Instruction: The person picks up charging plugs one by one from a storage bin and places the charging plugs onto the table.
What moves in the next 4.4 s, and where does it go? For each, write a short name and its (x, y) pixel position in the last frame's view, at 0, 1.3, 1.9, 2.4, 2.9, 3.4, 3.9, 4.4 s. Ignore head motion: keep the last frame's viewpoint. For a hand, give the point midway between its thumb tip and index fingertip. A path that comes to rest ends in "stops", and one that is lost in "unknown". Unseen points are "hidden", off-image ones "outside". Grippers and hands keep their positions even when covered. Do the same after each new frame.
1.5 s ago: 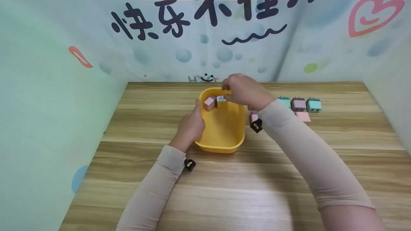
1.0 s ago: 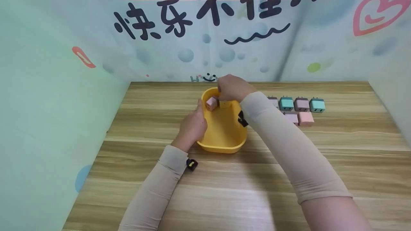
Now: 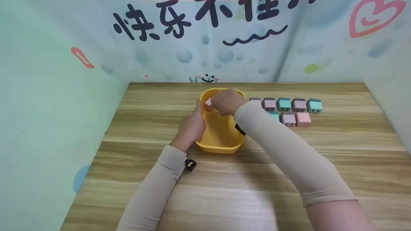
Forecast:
yellow charging plug: (223, 117) hidden (216, 124) (221, 117) (242, 110) (273, 107) (299, 114) (318, 113)
right hand: (216, 105) (211, 120) (214, 119) (219, 115) (239, 108) (270, 107) (296, 112) (314, 111)

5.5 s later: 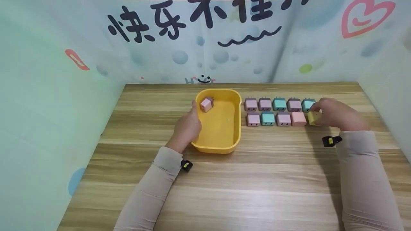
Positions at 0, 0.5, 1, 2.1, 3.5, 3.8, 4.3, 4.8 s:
right hand: (312, 114) (309, 114) (309, 114) (312, 113) (299, 106) (292, 107) (280, 112) (269, 116)

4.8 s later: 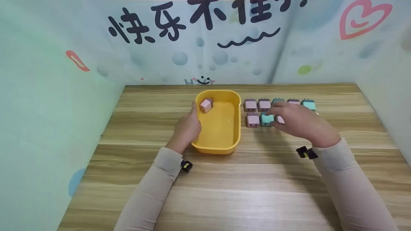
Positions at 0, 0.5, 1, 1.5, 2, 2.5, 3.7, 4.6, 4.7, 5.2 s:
pink charging plug: (205, 105) (205, 105) (205, 105) (205, 105) (204, 106) hidden hidden (208, 121) (209, 120) (220, 117)
right hand: (268, 117) (255, 113) (230, 96) (209, 94) (206, 100) (205, 103) (206, 111) (208, 114) (209, 114) (218, 111)

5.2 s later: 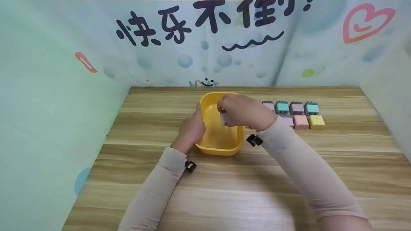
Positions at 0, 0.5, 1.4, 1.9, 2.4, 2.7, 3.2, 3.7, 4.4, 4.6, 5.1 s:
pink charging plug: (224, 119) (238, 120) (254, 127) (255, 135) (256, 138) stops
right hand: (222, 113) (236, 114) (254, 122) (254, 129) (255, 131) (254, 132) (254, 132) (254, 132) (255, 132) (254, 129) (260, 106)

